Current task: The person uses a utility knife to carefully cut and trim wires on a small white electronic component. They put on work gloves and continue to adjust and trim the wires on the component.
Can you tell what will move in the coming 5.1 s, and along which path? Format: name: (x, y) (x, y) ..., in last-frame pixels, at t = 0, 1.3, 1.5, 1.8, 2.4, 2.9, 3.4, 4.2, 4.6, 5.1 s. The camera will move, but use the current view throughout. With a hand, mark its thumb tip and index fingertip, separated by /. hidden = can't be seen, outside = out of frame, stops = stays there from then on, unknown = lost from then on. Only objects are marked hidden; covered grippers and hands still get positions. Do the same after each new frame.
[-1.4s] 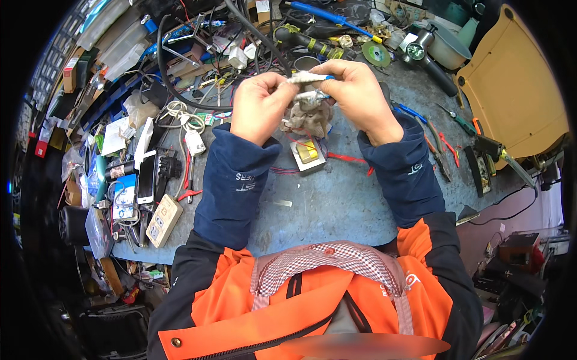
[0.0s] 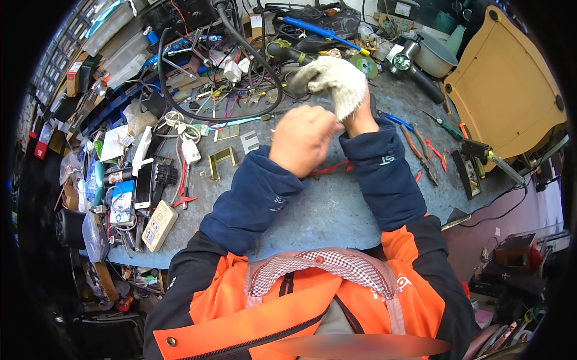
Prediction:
left hand: (335, 130)/(330, 128) (344, 64)/(345, 72) (387, 86)/(372, 86) (391, 87)/(375, 84) (274, 34)/(281, 40) (344, 109)/(330, 87) (331, 87)/(333, 86) (393, 132)/(397, 128) (285, 107)/(280, 82) (292, 124)/(285, 132)
right hand: (328, 77)/(322, 70) (342, 44)/(331, 40) (379, 45)/(358, 41) (399, 43)/(355, 34) (406, 39)/(308, 24) (305, 48)/(296, 36) (327, 47)/(301, 47) (404, 41)/(387, 24) (329, 78)/(327, 72) (315, 81)/(307, 80)

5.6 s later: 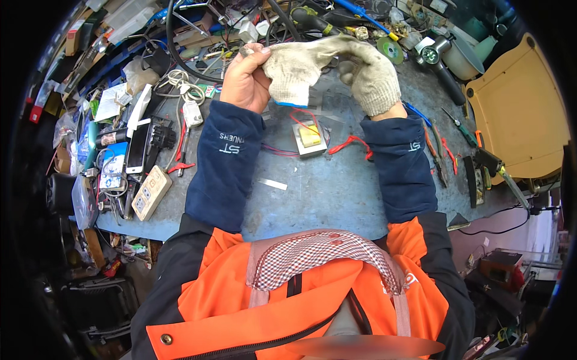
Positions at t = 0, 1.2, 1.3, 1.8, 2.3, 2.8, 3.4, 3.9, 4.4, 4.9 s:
left hand: (265, 52)/(261, 48) (299, 62)/(287, 39) (318, 76)/(311, 48) (316, 86)/(327, 75) (282, 55)/(302, 45) (313, 66)/(312, 61) (221, 9)/(266, 4) (158, 49)/(192, 22) (165, 52)/(176, 45) (287, 112)/(287, 81)
right hand: (353, 47)/(344, 42) (328, 50)/(323, 46) (319, 54)/(312, 49) (308, 60)/(302, 55) (272, 110)/(263, 103) (276, 118)/(263, 112) (247, 89)/(231, 71) (204, 117)/(194, 118) (197, 152)/(188, 155) (371, 105)/(380, 95)

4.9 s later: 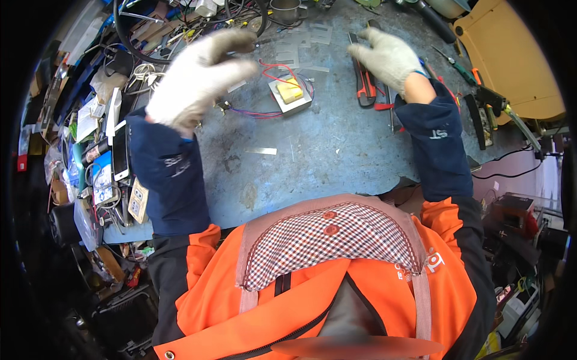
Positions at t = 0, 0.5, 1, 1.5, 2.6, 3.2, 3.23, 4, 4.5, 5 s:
red and black utility knife: (362, 74) (370, 91) (339, 134) (343, 138) (342, 134) (342, 134) (342, 134) (340, 135) (340, 135) (337, 139)
left hand: (252, 69)/(248, 39) (295, 108)/(269, 57) (286, 100)/(231, 57) (297, 115)/(265, 81) (297, 108)/(267, 83) (298, 108)/(266, 82) stops
right hand: (349, 47)/(358, 37) (341, 51)/(333, 41) (317, 87)/(311, 89) (318, 90)/(310, 91) (316, 84)/(306, 88) (318, 85)/(309, 90) (318, 85)/(309, 90) (315, 84)/(305, 85) stops

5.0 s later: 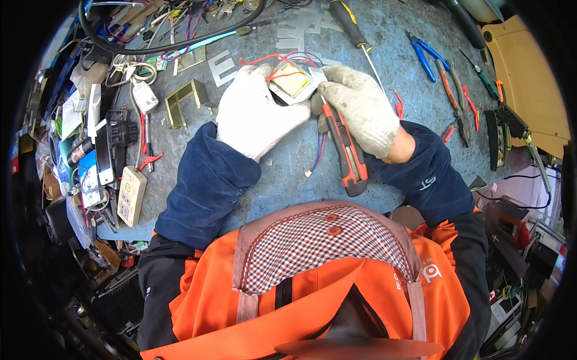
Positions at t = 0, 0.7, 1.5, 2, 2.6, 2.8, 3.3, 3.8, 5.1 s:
small white and yellow transformer with wires: (292, 82) (293, 81) (293, 76) (294, 76) (292, 84) (292, 83) (293, 87) (294, 82) (304, 94)
red and black utility knife: (344, 146) (347, 143) (342, 139) (351, 131) (361, 139) (359, 135) (370, 138) (358, 147) (365, 162)
left hand: (298, 106)/(264, 66) (300, 107)/(267, 67) (305, 101)/(273, 70) (306, 101)/(270, 61) (294, 110)/(278, 63) (293, 106)/(282, 64) (294, 108)/(283, 64) (302, 106)/(282, 65) (309, 115)/(285, 69)
right hand: (322, 84)/(311, 81) (329, 81)/(315, 77) (316, 76)/(308, 72) (318, 70)/(328, 78) (334, 80)/(322, 62) (326, 77)/(313, 65) (326, 85)/(312, 70) (322, 89)/(313, 66) (309, 104)/(313, 57)

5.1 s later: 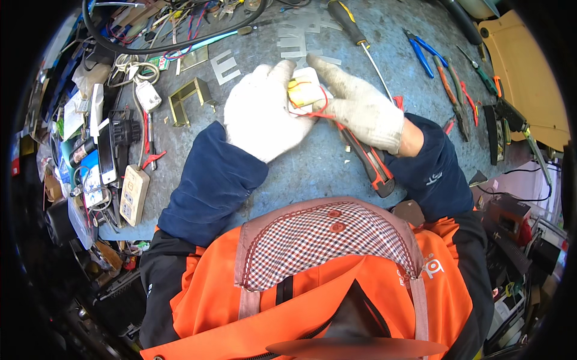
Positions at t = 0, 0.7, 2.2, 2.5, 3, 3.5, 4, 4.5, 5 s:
small white and yellow transformer with wires: (305, 92) (302, 89) (287, 88) (289, 79) (307, 84) (298, 77) stops
red and black utility knife: (366, 157) (372, 139) (355, 148) (352, 138) (352, 143) stops
left hand: (311, 112)/(287, 68) (314, 109)/(291, 63) (298, 104)/(268, 63) (311, 93)/(279, 64) (303, 89)/(311, 67) (308, 91)/(287, 52) (311, 90)/(281, 57) stops
right hand: (311, 101)/(313, 56) (330, 77)/(338, 83) (312, 99)/(313, 92) (333, 87)/(324, 83) (332, 89)/(321, 92) (327, 86)/(318, 74) (328, 107)/(325, 105) (330, 88)/(320, 91) (329, 93)/(321, 94)

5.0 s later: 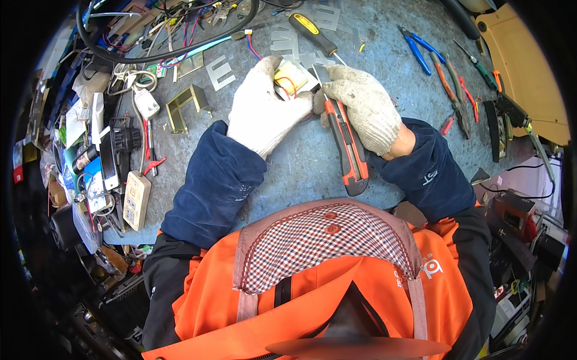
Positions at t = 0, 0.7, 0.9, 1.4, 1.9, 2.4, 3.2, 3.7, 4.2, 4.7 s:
small white and yellow transformer with wires: (293, 79) (295, 78) (293, 80) (292, 85) (289, 87) (286, 80) (289, 87) (288, 92) (289, 93) (277, 85)
red and black utility knife: (345, 144) (352, 108) (357, 133) (343, 154) (354, 146) (343, 159) (358, 149) (350, 149) (333, 152) (364, 128)
left hand: (304, 95)/(274, 60) (307, 96)/(276, 57) (303, 103)/(276, 57) (302, 102)/(273, 58) (289, 108)/(282, 63) (291, 98)/(270, 61) (305, 110)/(271, 73) (301, 111)/(285, 68) (304, 125)/(297, 73) (279, 107)/(267, 57)
right hand: (324, 95)/(316, 97) (342, 49)/(333, 51) (335, 83)/(322, 69) (316, 98)/(312, 81) (316, 95)/(308, 67) (310, 105)/(307, 69) (305, 107)/(297, 58) (302, 107)/(297, 59) (298, 97)/(298, 65) (331, 72)/(336, 38)

